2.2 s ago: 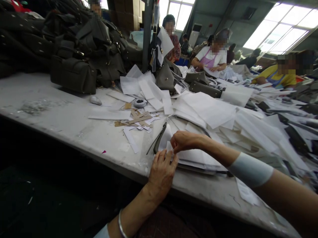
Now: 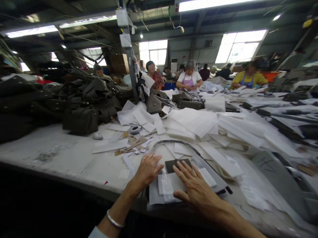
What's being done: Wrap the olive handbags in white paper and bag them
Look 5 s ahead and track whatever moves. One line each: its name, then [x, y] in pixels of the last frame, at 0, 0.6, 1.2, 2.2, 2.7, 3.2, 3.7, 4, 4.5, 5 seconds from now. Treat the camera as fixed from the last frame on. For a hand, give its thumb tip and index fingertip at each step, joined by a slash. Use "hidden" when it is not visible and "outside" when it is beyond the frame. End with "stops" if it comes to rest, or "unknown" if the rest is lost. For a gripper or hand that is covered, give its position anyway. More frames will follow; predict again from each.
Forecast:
coiled strap in plastic wrap: [135, 130] [135, 130] [135, 127] [169, 151] stops
long cardboard strip: hidden hidden hidden [140, 141] [137, 139] [147, 157] [141, 154] [135, 155] [126, 157] [126, 157]
left hand: [163, 166]/[163, 159] [134, 137]/[137, 136] [139, 128]/[137, 128] [134, 145]/[135, 145] [132, 142]/[133, 144] [149, 158]/[150, 163] [143, 159]/[146, 161] [133, 155]/[139, 159] [132, 139]/[134, 140] [138, 134]/[138, 134]
right hand: [172, 194]/[172, 169] [174, 182]/[172, 166] [173, 171]/[174, 159] [178, 153]/[177, 150] [171, 148]/[172, 150] [147, 154]/[145, 155] [136, 157]/[139, 160] [132, 153]/[133, 156] [136, 156]/[138, 157] [148, 145]/[150, 147]

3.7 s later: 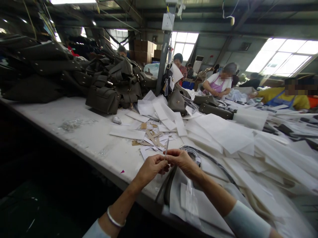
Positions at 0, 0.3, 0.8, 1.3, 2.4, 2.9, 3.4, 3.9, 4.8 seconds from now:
long cardboard strip: [165, 153] [157, 152] [144, 149] stops
short cardboard strip: hidden hidden hidden hidden [151, 121] [183, 136] [212, 150] [221, 154] [221, 158]
left hand: [169, 161]/[169, 162] [158, 152]/[160, 156] [152, 133]/[153, 133] [157, 129]/[156, 129] [154, 125]/[153, 125] [179, 139]/[173, 142] [199, 155]/[194, 161] [190, 154]/[200, 154] [188, 153]/[192, 144]
right hand: [164, 156]/[164, 159] [158, 150]/[156, 152] [157, 153]/[159, 154] [171, 144]/[172, 146] [176, 144]/[176, 146] [182, 139]/[181, 140] [211, 151]/[206, 153] [215, 155]/[214, 157] [210, 157]/[209, 159]

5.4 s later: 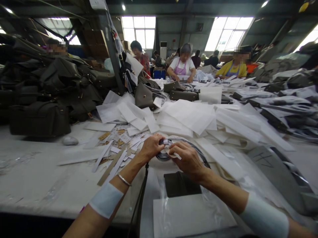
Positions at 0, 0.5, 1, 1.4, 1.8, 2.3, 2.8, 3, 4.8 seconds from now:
coiled strap in plastic wrap: [164, 150] [165, 153] [165, 153] [163, 151] [168, 150] [170, 149] [169, 157] [167, 155] hidden
short cardboard strip: [171, 152] [166, 150] [168, 152] [165, 142] [168, 146] [167, 146] hidden hidden hidden
left hand: [162, 145]/[166, 140] [164, 146]/[164, 141] [168, 138]/[166, 144] [164, 140]/[161, 142] [166, 143]/[166, 148] [170, 152]/[168, 145] [170, 151]/[169, 154] [170, 150]/[167, 152] unknown
right hand: [170, 153]/[169, 156] [167, 144]/[165, 147] [167, 150]/[164, 150] [168, 145]/[163, 145] [168, 150]/[169, 146] [170, 150]/[174, 151] [172, 146]/[173, 150] [172, 147]/[172, 151] outside

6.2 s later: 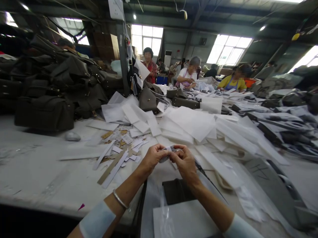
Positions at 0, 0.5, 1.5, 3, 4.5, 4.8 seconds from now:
small brown cardboard piece: hidden hidden hidden [128, 176] [176, 179] [167, 173]
small clear plastic wrapper: hidden hidden hidden [127, 142] [153, 161] [151, 160]
left hand: [170, 152]/[166, 151] [165, 148]/[164, 151] [131, 148]/[134, 149] [127, 141]/[126, 144] [153, 162]/[155, 160] [153, 161]/[155, 162]
right hand: [170, 152]/[174, 148] [168, 153]/[164, 141] [167, 151]/[163, 141] [134, 137]/[137, 135] [155, 172]/[156, 173] [153, 164]/[152, 164]

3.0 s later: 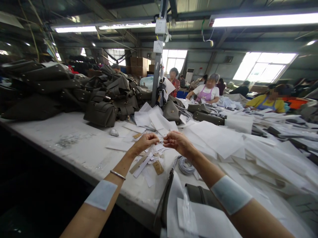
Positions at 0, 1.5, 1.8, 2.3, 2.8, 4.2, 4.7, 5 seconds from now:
small brown cardboard piece: [158, 167] [200, 182] [191, 174] [184, 168] [184, 166] hidden hidden hidden
small clear plastic wrapper: [160, 140] [176, 163] [175, 162] [172, 160] [174, 162] [171, 160] [171, 158] [169, 156]
left hand: [160, 140]/[158, 143] [176, 164]/[177, 164] [176, 164]/[177, 166] [171, 159]/[170, 162] [173, 159]/[171, 163] [174, 162]/[173, 161] [168, 153]/[167, 157] [174, 159]/[170, 158]
right hand: [167, 136]/[169, 135] [178, 173]/[179, 174] [177, 166]/[175, 166] [184, 175]/[181, 168] [185, 170]/[186, 168] [172, 159]/[176, 161] [184, 160]/[183, 158] [172, 162]/[171, 164]

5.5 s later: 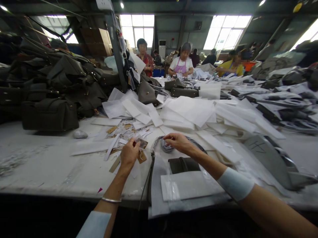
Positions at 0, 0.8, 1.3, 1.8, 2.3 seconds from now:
olive handbag wrapped in white paper: [184, 180] [187, 181] [190, 187] [191, 184] [207, 190]
coiled strap in plastic wrap: [167, 145] [170, 144] [170, 144] [170, 144] [172, 150]
left hand: [140, 142]/[138, 141] [174, 183]/[171, 159] [178, 212]/[174, 183] [158, 195]/[151, 175] [155, 191]/[152, 179]
right hand: [166, 142]/[163, 141] [196, 189]/[194, 162] [214, 214]/[207, 189] [213, 191]/[197, 192] [217, 192]/[212, 190]

